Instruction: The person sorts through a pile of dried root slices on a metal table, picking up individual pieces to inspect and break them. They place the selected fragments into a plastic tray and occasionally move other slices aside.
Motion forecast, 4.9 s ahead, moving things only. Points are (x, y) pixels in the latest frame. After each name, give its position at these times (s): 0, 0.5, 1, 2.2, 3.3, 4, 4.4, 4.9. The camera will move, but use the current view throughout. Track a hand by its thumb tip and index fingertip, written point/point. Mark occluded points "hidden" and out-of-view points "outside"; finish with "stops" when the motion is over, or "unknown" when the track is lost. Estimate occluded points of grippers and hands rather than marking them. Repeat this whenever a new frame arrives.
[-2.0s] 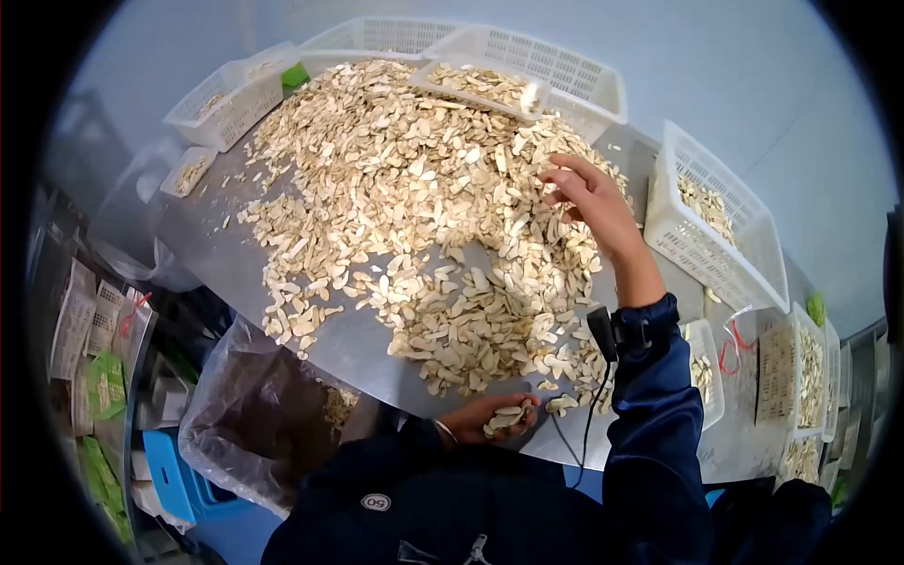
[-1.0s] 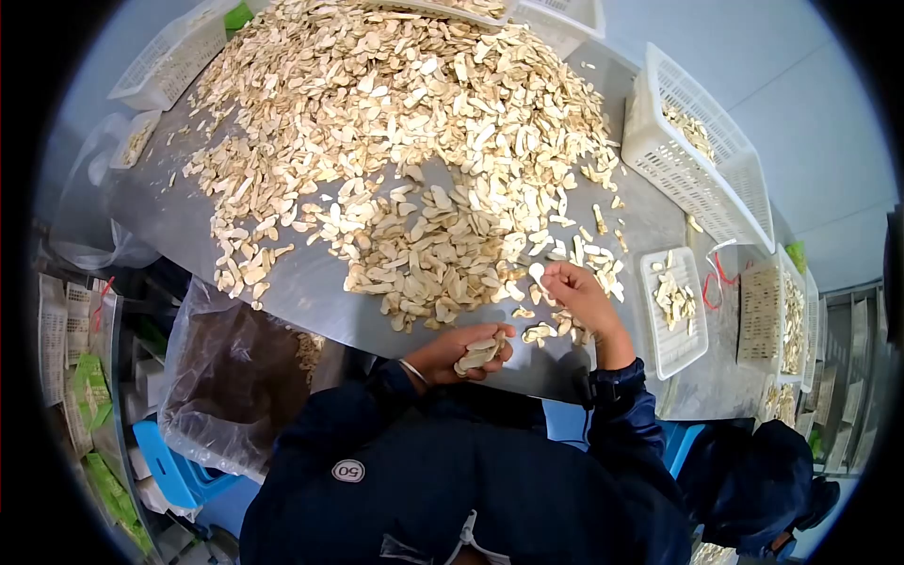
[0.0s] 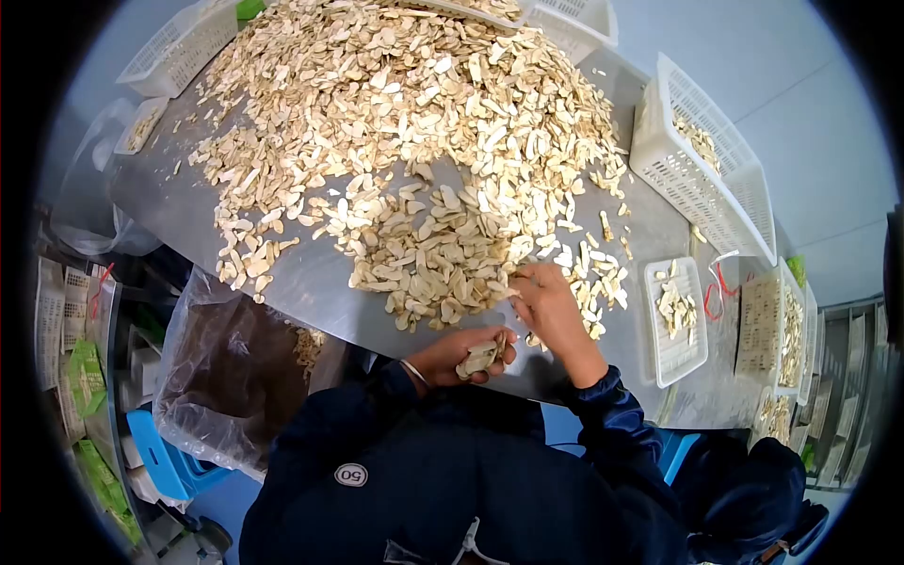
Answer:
small dried root slice: hidden hidden hidden hidden (528, 304) (525, 298) (529, 297) (496, 321)
right hand: (519, 298)/(517, 287) (547, 281)/(549, 275) (532, 290)/(532, 281) (552, 277)/(554, 261) (528, 302)/(520, 297) (531, 293)/(522, 287) (532, 294)/(525, 289) (510, 316)/(503, 319)

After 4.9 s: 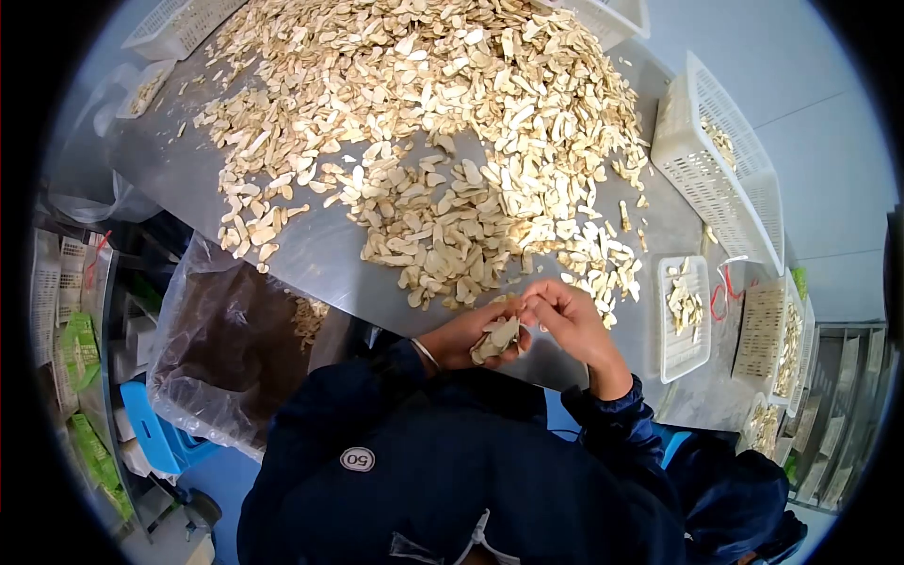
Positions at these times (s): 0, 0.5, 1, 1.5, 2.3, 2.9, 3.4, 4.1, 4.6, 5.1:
handful of dried root slices: (496, 339) (472, 343) (474, 345) (476, 354) (471, 364) (473, 348) (471, 351) (453, 324) (516, 291) (701, 305)
left hand: (513, 307)/(532, 326) (487, 307)/(508, 331) (489, 313)/(510, 329) (495, 327)/(510, 346) (495, 344)/(507, 365) (494, 321)/(508, 342) (496, 322)/(509, 343) (455, 288)/(484, 296) (522, 249)/(550, 260) (721, 271)/(712, 285)
right hand: (533, 301)/(524, 303) (506, 277)/(503, 267) (534, 263)/(536, 250) (512, 276)/(510, 260) (482, 315)/(477, 302) (541, 285)/(538, 267) (513, 316)/(512, 288) (512, 308)/(519, 282) (556, 338)/(563, 316) (589, 375)/(591, 365)

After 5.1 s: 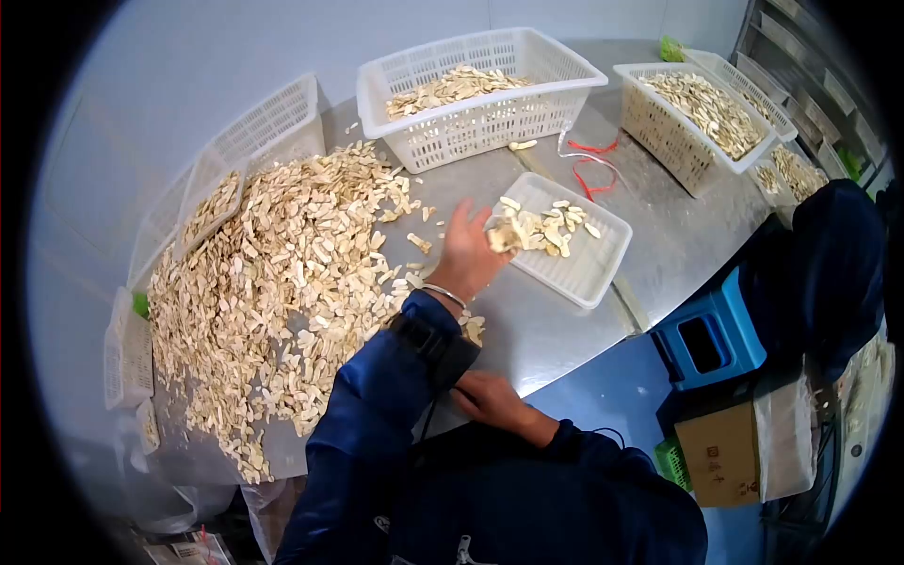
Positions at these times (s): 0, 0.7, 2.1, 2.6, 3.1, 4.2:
handful of dried root slices: (504, 234) (529, 235) hidden hidden hidden hidden
thin dried root slice: hidden hidden (294, 417) (307, 400) (304, 402) (312, 393)
left hand: (466, 201)/(499, 207) (284, 402)/(291, 395) (295, 430)/(296, 427) (311, 414)/(311, 416) (309, 417)/(307, 419) (311, 423)/(316, 422)
right hand: (457, 394)/(452, 386) (445, 393)/(439, 386) (307, 427)/(307, 423) (310, 404)/(312, 400) (308, 408)/(312, 408) (313, 393)/(311, 394)

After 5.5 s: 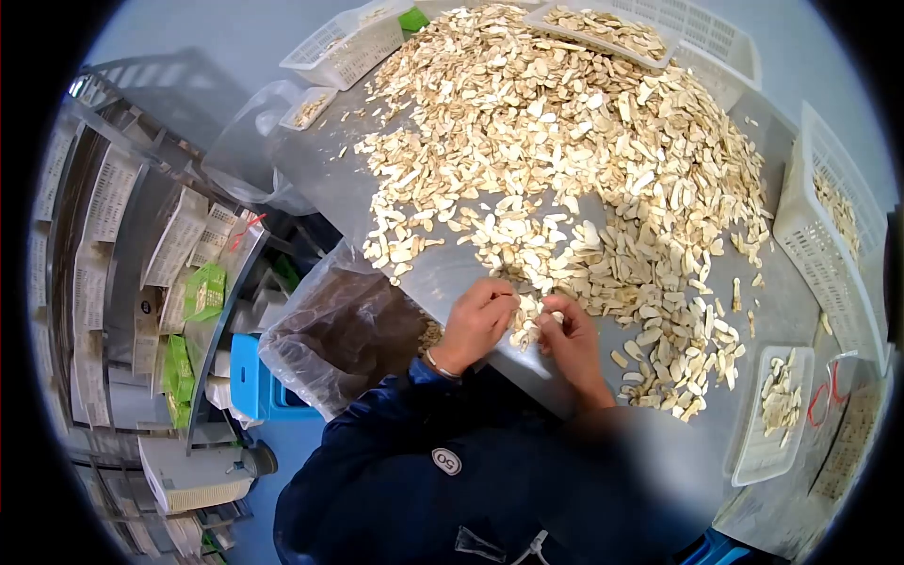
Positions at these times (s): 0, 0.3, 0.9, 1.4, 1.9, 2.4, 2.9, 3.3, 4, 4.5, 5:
left hand: (511, 307)/(514, 303) (454, 284)/(456, 273) (478, 290)/(478, 282) (499, 291)/(500, 288) (507, 296)/(502, 283) (544, 189)/(530, 194) (492, 191)/(495, 189) (490, 249)/(496, 235) (496, 274)/(501, 266) (477, 230)/(473, 226) (496, 208)/(497, 209)
right hand: (542, 316)/(544, 302) (548, 315)/(544, 305) (551, 310)/(546, 306) (538, 316)/(532, 306) (560, 305)/(554, 305) (559, 311)/(551, 307) (562, 309)/(554, 307) (554, 313)/(549, 307) (548, 317)/(541, 312) stops

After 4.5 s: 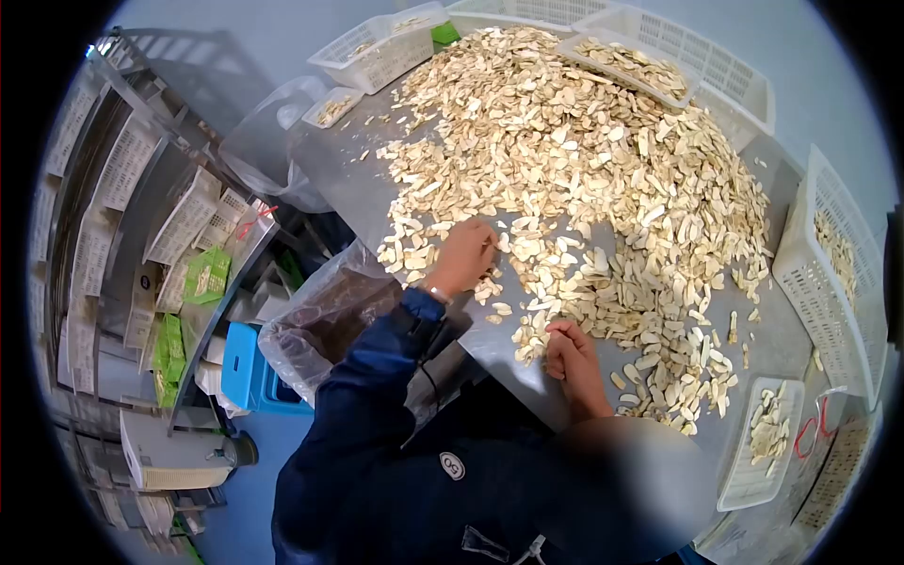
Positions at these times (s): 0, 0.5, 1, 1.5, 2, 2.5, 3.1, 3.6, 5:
left hand: (495, 246)/(491, 242) (514, 227)/(514, 228) (488, 219)/(495, 221) (504, 246)/(506, 234) (509, 249)/(508, 241) (498, 238)/(494, 229) (502, 272)/(498, 265) (524, 252)/(522, 244) (517, 252)/(515, 248)
right hand: (553, 338)/(548, 330) (553, 337)/(547, 331) (577, 317)/(562, 306) (553, 337)/(544, 318) (551, 336)/(548, 318) (552, 333)/(541, 322) (567, 325)/(557, 327) (569, 324)/(559, 325) (561, 329)/(550, 328)

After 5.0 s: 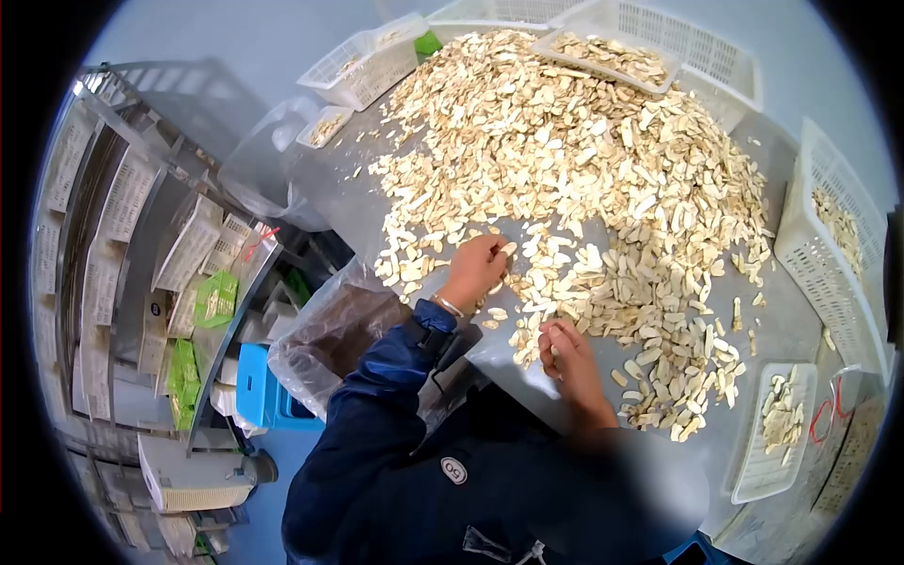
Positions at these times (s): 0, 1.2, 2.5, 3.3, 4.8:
small bunch of dried root slices: hidden hidden (560, 351) (565, 343) (580, 349)
left hand: (507, 256)/(505, 253) (505, 256)/(511, 254) (526, 280)/(540, 263) (560, 278)/(558, 267) (580, 258)/(587, 255)
right hand: (553, 330)/(542, 330) (550, 332)/(541, 330) (567, 320)/(548, 317) (557, 328)/(553, 321) (583, 318)/(574, 315)

